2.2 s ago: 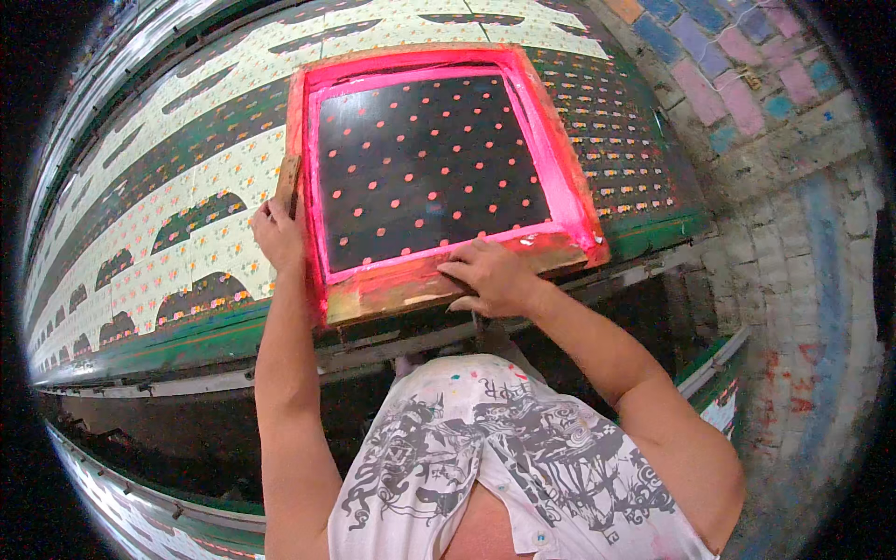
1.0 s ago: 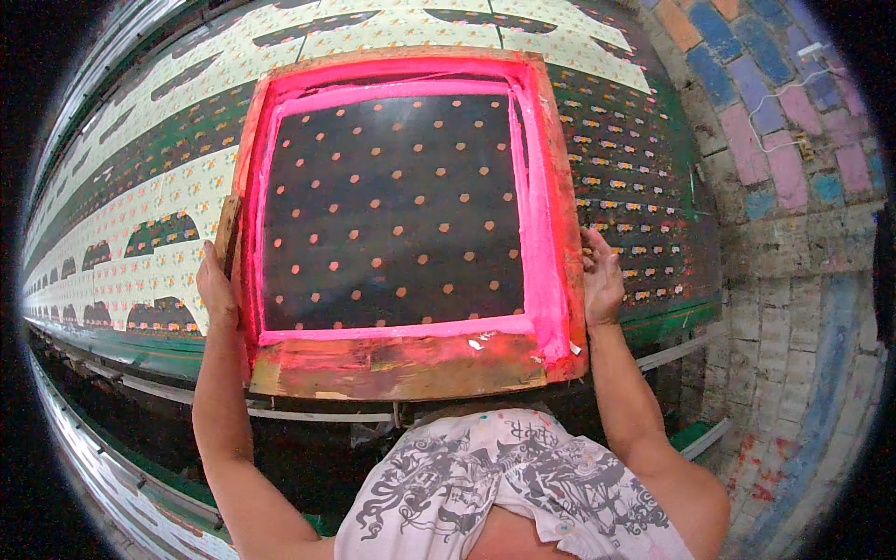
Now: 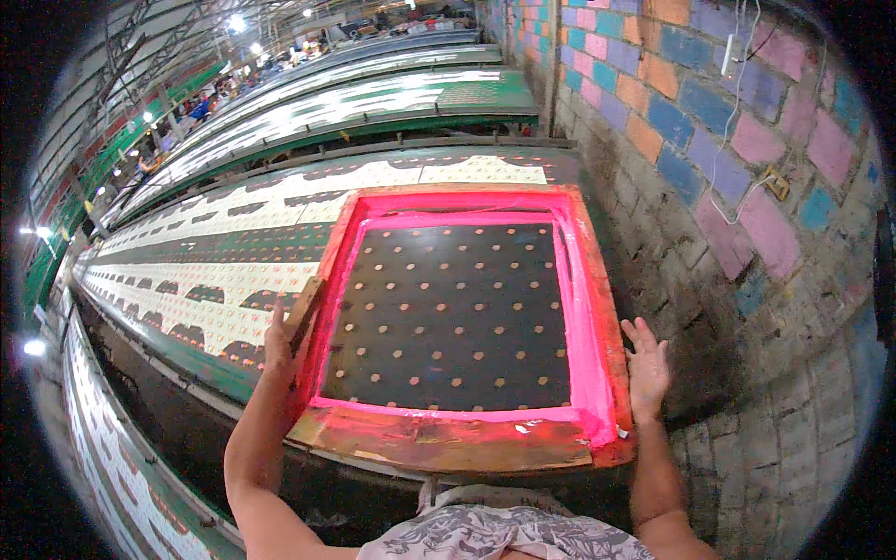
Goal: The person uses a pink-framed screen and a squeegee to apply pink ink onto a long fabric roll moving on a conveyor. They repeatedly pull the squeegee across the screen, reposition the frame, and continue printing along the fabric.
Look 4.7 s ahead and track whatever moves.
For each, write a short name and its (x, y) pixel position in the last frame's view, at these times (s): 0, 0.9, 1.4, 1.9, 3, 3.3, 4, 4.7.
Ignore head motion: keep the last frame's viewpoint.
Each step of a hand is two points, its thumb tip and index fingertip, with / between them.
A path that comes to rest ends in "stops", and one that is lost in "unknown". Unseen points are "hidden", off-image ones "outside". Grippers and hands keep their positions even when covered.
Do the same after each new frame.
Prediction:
pink-framed printing screen: (451, 319) (588, 334) (661, 337) (623, 277) (539, 257) (536, 248) (514, 253) (516, 320)
wooden squeegee: (440, 442) (591, 451) (682, 440) (672, 370) (614, 307) (614, 287) (596, 265) (582, 282)
left hand: (275, 302)/(309, 305) (389, 325)/(431, 328) (464, 387)/(493, 377) (440, 373)/(463, 360) (426, 394)/(423, 390) (465, 398)/(457, 390) (520, 427)/(511, 417) (648, 468)/(620, 481)
right hand: (668, 343)/(639, 319) (745, 336)/(721, 318) (763, 308)/(741, 296) (720, 235)/(694, 228) (610, 189)/(587, 195) (590, 179)/(568, 187) (532, 174)/(514, 186) (464, 212)/(448, 238)

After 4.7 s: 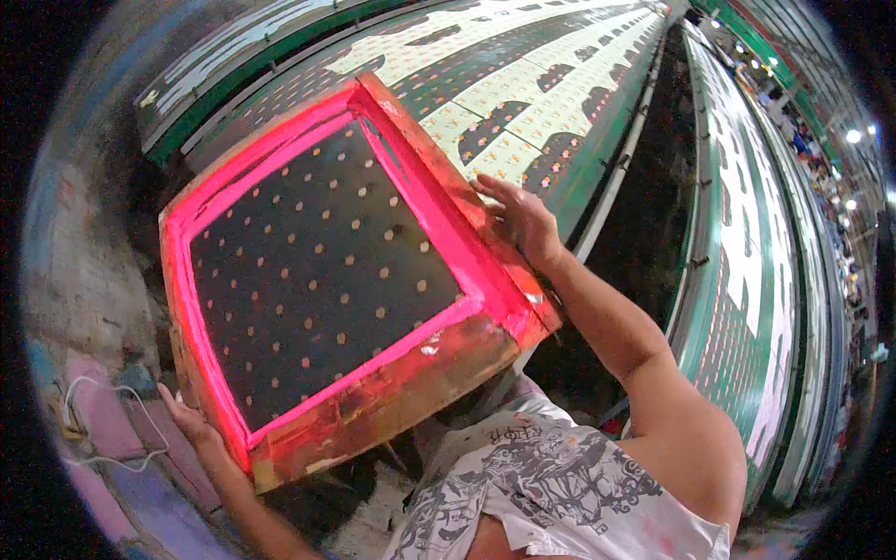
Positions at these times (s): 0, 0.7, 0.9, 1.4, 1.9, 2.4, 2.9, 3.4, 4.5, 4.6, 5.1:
pink-framed printing screen: (319, 277) (413, 207) (429, 202) (437, 190) (414, 214) (426, 208) (432, 214) (426, 209) (425, 214) (426, 219) (426, 210)
wooden squeegee: (392, 406) (506, 286) (515, 278) (518, 265) (518, 261) (507, 252) (525, 256) (470, 220) (368, 145) (380, 154) (478, 225)
left hand: (156, 388)/(180, 375) (278, 359)/(279, 354) (296, 349)/(298, 343) (311, 327)/(313, 322) (310, 331)/(318, 331) (330, 308)/(324, 317) (338, 298)/(317, 308) (338, 306)/(320, 320) (335, 330)/(322, 342) (332, 327)/(320, 339) (321, 321)/(312, 329)
right hand: (518, 190)/(481, 178) (523, 109)/(497, 115) (532, 108)/(507, 116) (541, 105)/(515, 111) (551, 247)/(530, 238) (523, 253)/(498, 249) (541, 250)/(516, 244) (483, 215)/(456, 211) (379, 141)/(367, 145) (394, 148)/(374, 152) (494, 218)/(472, 222)

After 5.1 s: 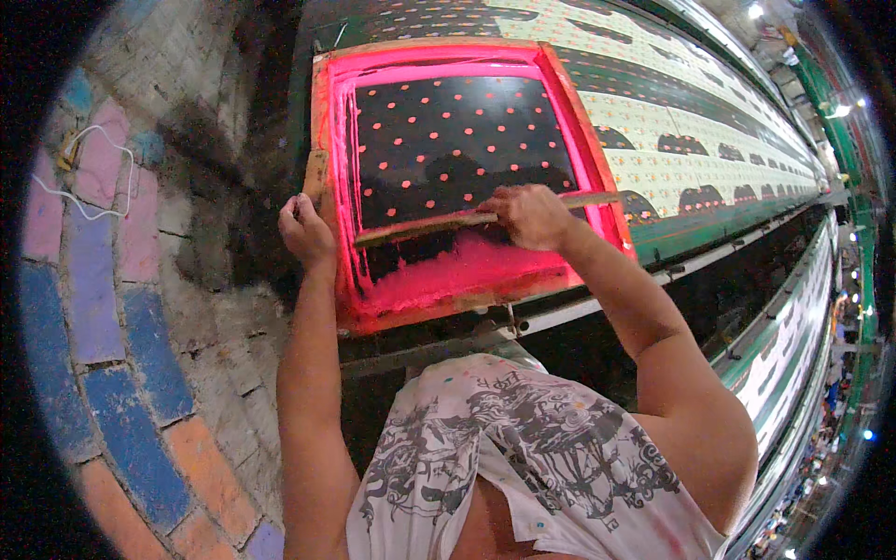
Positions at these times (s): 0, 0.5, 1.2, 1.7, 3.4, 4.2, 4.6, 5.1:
pink-framed printing screen: (462, 171) (475, 169) (478, 163) (474, 167) (700, 158) (684, 164) (696, 160) (694, 164)
wooden squeegee: (490, 217) (506, 276) (492, 282) (498, 287) (712, 228) (713, 227) (718, 220) (722, 212)
left hand: (301, 194)/(294, 196) (321, 186)/(298, 189) (300, 207)/(276, 225) (304, 209)/(285, 227) (633, 157)/(624, 158) (639, 166)/(625, 168) (646, 148)/(625, 149) (637, 135)/(628, 124)
right hand: (509, 223)/(487, 211) (506, 302)/(496, 263) (613, 202)/(607, 172) (639, 190)/(617, 176) (753, 173)/(737, 167) (731, 224)/(729, 211) (729, 228)/(725, 215) (729, 220)/(719, 209)

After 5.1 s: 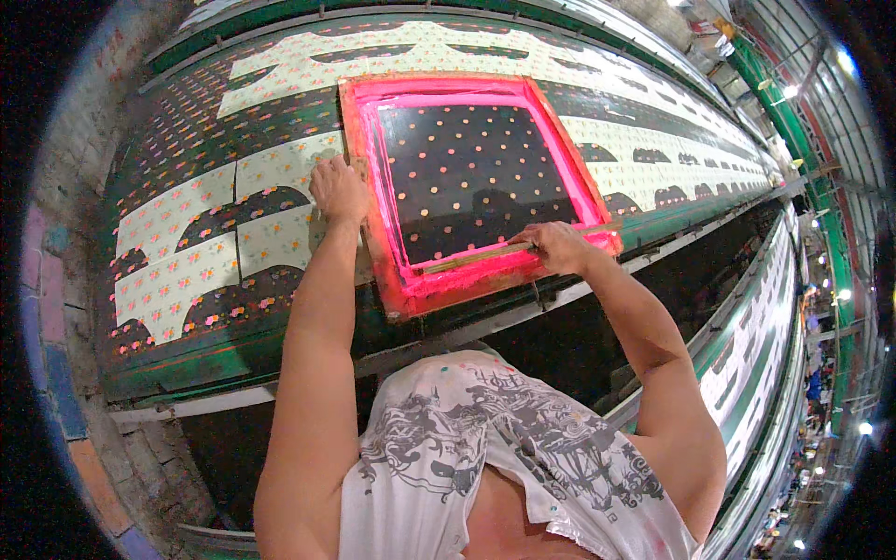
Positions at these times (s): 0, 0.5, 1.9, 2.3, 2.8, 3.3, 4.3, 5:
pink-framed printing screen: (473, 182) (471, 176) (467, 186) (469, 185) (470, 187) (485, 175) (477, 181) (565, 149)
wooden squeegee: (518, 246) (497, 218) (481, 166) (507, 246) (522, 263) (502, 271) (505, 285) (585, 232)
left hand: (353, 172)/(341, 162) (347, 175)/(335, 162) (336, 183)/(324, 166) (332, 176)/(322, 161) (330, 177)/(316, 163) (319, 213)/(304, 211) (297, 220)/(295, 240) (390, 152)/(389, 163)
right hand: (533, 256)/(510, 242) (507, 229)/(486, 208) (483, 170)/(465, 164) (512, 261)/(495, 244) (516, 289)/(502, 261) (590, 209)/(584, 188) (603, 191)/(590, 183) (654, 142)/(631, 139)

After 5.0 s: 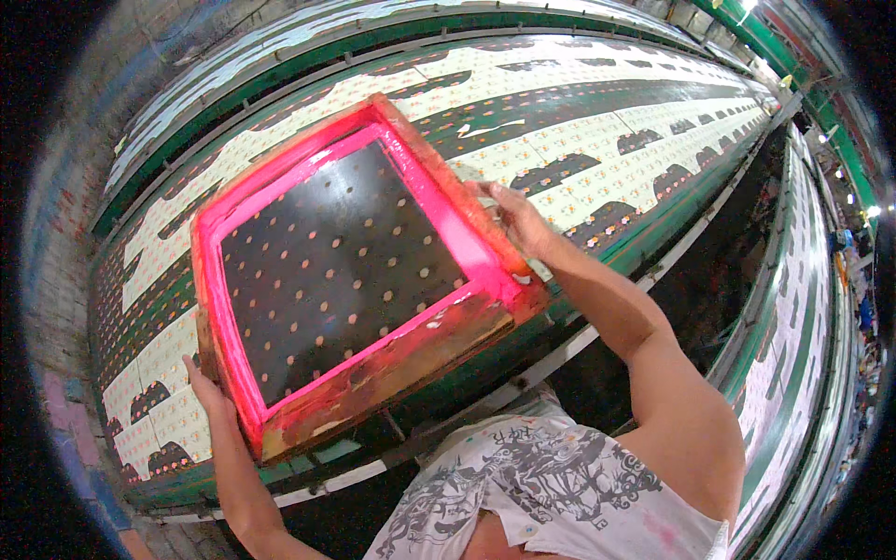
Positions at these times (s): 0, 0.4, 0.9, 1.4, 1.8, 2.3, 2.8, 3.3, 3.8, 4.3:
pink-framed printing screen: (339, 273) (494, 203) (560, 184) (571, 182) (555, 198) (563, 192) stops
wooden squeegee: (392, 381) (545, 300) (613, 267) (619, 261) (623, 259) (617, 238) (613, 240) (538, 152) (514, 116) (539, 145)
left hand: (184, 355)/(206, 345) (306, 286)/(323, 279) (422, 253)/(427, 247) (441, 243)/(448, 244) (445, 245)/(443, 256) (460, 233)/(457, 241) (465, 234)/(444, 241) (468, 245)/(442, 254) (470, 247)/(445, 254) (471, 237)/(446, 245)
right hand: (493, 184)/(466, 189) (609, 155)/(585, 158) (653, 154)/(632, 155) (652, 168)/(641, 162) (646, 265)/(630, 250) (629, 243)/(607, 235) (617, 243)/(601, 232) (544, 158)/(526, 150) (517, 118)/(502, 114) (544, 148)/(530, 145)

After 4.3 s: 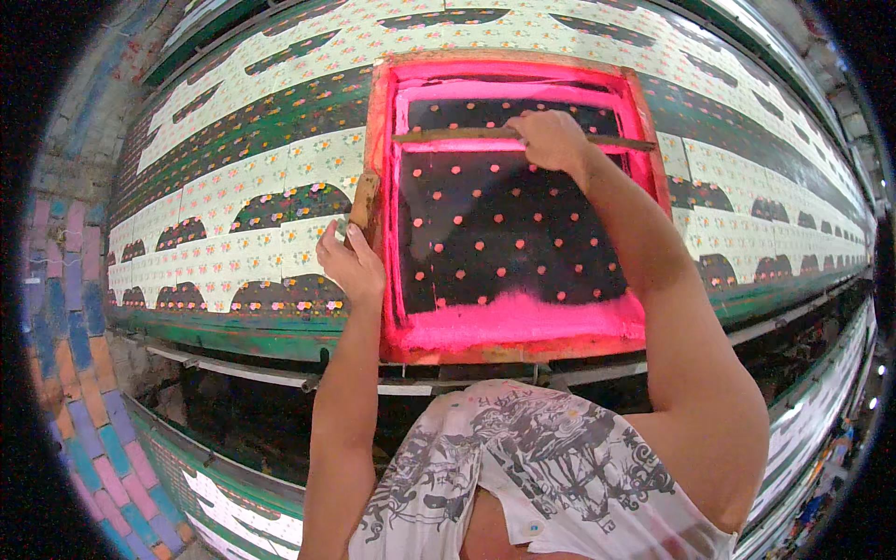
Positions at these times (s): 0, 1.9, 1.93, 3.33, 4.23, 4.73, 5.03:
pink-framed printing screen: (511, 207) (526, 209) (526, 210) (733, 210) (770, 224) (737, 218) (747, 223)
wooden squeegee: (525, 136) (529, 341) (530, 342) (737, 305) (766, 304) (757, 302) (758, 302)
left hand: (353, 228)/(332, 224) (327, 225)/(322, 240) (331, 224)/(328, 238) (602, 187)/(589, 184) (701, 223)/(693, 215) (688, 220)/(675, 221) (704, 220)/(679, 222)
right hand: (527, 142)/(514, 130) (672, 241)/(668, 218) (675, 241)/(670, 220) (790, 218)/(781, 204) (809, 239)/(803, 228) (793, 263)/(797, 247) (774, 317)/(775, 306)

